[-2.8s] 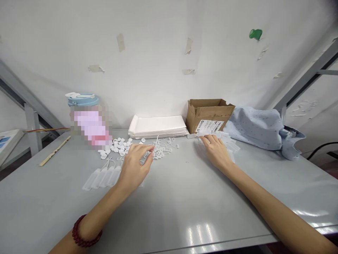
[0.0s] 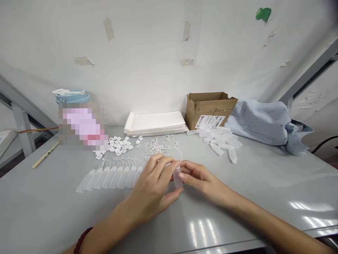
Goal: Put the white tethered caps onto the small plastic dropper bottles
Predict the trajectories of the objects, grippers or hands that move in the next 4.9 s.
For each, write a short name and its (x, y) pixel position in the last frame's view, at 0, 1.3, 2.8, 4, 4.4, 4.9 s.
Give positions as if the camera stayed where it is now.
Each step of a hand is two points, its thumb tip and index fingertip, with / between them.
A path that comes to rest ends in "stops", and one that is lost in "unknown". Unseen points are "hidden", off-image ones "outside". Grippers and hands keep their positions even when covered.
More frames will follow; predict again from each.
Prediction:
translucent plastic dropper bottle: (178, 178) (155, 172) (145, 178) stops
white tethered cap: (178, 162) (154, 159) (146, 165) stops
left hand: (178, 182)/(182, 164) (157, 183)/(158, 166) (142, 156)/(145, 155) (137, 146)/(144, 141) (137, 149)/(142, 148) (131, 145)/(138, 140)
right hand: (178, 174)/(168, 171) (175, 182)/(169, 169) (175, 178)/(171, 172) (179, 171)/(175, 166) (182, 169)/(178, 164) (192, 156)/(188, 149)

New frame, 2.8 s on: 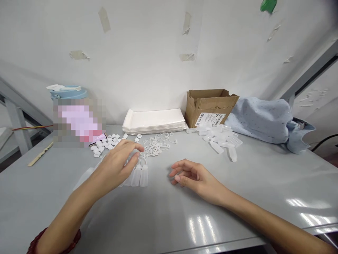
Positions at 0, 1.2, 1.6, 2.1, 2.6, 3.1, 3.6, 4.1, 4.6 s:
translucent plastic dropper bottle: hidden hidden hidden hidden (213, 144) (177, 165) (179, 172) stops
white tethered cap: hidden hidden (139, 144) (133, 141) (134, 140) (163, 162) (170, 167) (170, 167) (174, 159)
left hand: (141, 154)/(144, 153) (136, 144)/(143, 139) (135, 147)/(141, 146) (129, 143)/(137, 137) (137, 143)/(137, 138) (165, 165)/(169, 166) (171, 172)/(173, 169) (171, 171)/(174, 170) (168, 169)/(173, 163)
right hand: (174, 177)/(171, 170) (178, 169)/(175, 164) (181, 168)/(177, 163) (192, 154)/(188, 147) (213, 149)/(210, 142) (181, 171)/(178, 158) (179, 179)/(175, 164) (179, 179)/(172, 168) (176, 172)/(178, 166)

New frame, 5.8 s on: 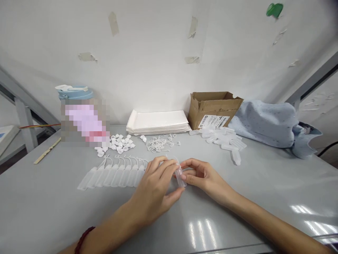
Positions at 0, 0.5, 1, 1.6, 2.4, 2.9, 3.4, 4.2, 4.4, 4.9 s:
translucent plastic dropper bottle: (181, 178) (157, 172) (154, 175) (155, 176) (154, 176) (156, 178) stops
white tethered cap: (177, 164) (155, 159) (155, 164) stops
left hand: (179, 184)/(183, 170) (155, 181)/(158, 167) (150, 185)/(156, 172) (154, 188)/(158, 171) (148, 187)/(155, 169) (158, 177)/(153, 160) (169, 160)/(164, 151) (139, 130)/(152, 125) (133, 127)/(146, 119) (141, 136)/(146, 120)
right hand: (180, 176)/(179, 170) (181, 177)/(177, 171) (183, 169)/(180, 167) (184, 169)/(182, 167) (185, 166)/(184, 164) (186, 165)/(184, 164) (195, 155)/(193, 155) (193, 158)/(191, 158) stops

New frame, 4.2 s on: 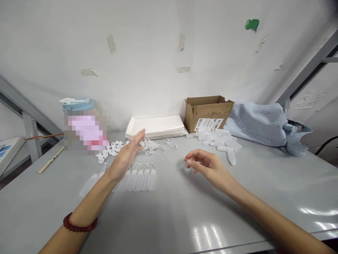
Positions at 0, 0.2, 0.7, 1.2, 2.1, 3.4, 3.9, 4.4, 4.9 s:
translucent plastic dropper bottle: hidden hidden hidden hidden (228, 155) (231, 156) (231, 156) (179, 180) (179, 177)
white tethered cap: (145, 142) (142, 140) (145, 137) (150, 137) (185, 162) (168, 169) stops
left hand: (136, 136)/(148, 130) (130, 134)/(142, 126) (137, 142)/(142, 127) (144, 143)/(150, 134) (176, 179)/(181, 169) (168, 173)/(166, 171) (170, 173)/(168, 174) (167, 175)/(170, 177) (169, 176)/(174, 177)
right hand: (187, 160)/(186, 161) (187, 160)/(186, 161) (187, 161)/(185, 161) (187, 161)/(185, 161) (181, 165)/(176, 175) (236, 151)/(226, 151) (235, 160)/(225, 159) (181, 190)/(183, 187) (179, 187)/(174, 177)

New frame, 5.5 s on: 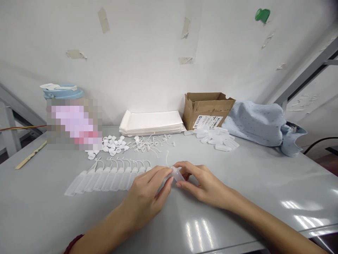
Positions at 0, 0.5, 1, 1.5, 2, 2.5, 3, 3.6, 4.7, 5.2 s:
translucent plastic dropper bottle: (178, 176) (175, 180) (172, 182) (175, 179) (165, 174) (151, 177) (152, 180) stops
white tethered cap: (170, 165) (171, 164) (174, 165) (174, 163) (164, 160) (154, 163) stops
left hand: (168, 179)/(176, 173) (178, 187)/(176, 162) (171, 189)/(179, 169) (173, 187)/(178, 166) (164, 181)/(166, 169) (153, 186)/(154, 172) (155, 187)/(155, 174) (158, 188)/(156, 175) (150, 194)/(150, 175) (138, 150)/(139, 154)
right hand: (177, 183)/(171, 168) (179, 179)/(171, 175) (176, 174)/(168, 172) (176, 176)/(172, 170) (173, 181)/(164, 170) (174, 182)/(163, 169) (171, 195)/(159, 174) (170, 198)/(159, 176) (172, 208)/(157, 182) (169, 206)/(157, 183)

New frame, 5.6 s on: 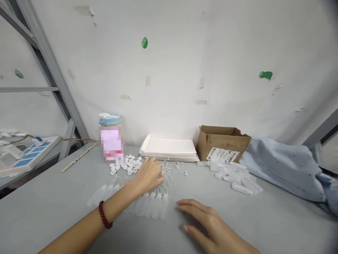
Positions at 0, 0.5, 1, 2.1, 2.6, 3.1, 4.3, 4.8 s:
translucent plastic dropper bottle: hidden hidden hidden (186, 186) (176, 199) (180, 198) (181, 202) (172, 207)
white tethered cap: hidden (155, 166) (151, 163) (161, 178) (171, 187) (175, 185) (181, 185) (173, 191)
left hand: (161, 177)/(159, 182) (155, 164)/(154, 173) (153, 163)/(149, 167) (167, 178)/(165, 175) (175, 186)/(174, 194) (176, 186)/(177, 196) (180, 211)/(185, 192) (169, 216)/(177, 199)
right hand: (186, 232)/(174, 211) (210, 180)/(205, 175) (218, 178)/(211, 169) (188, 189)/(194, 188) (178, 206)/(185, 206) (182, 195)/(186, 199) (184, 196)/(178, 191) (178, 207)/(174, 198)

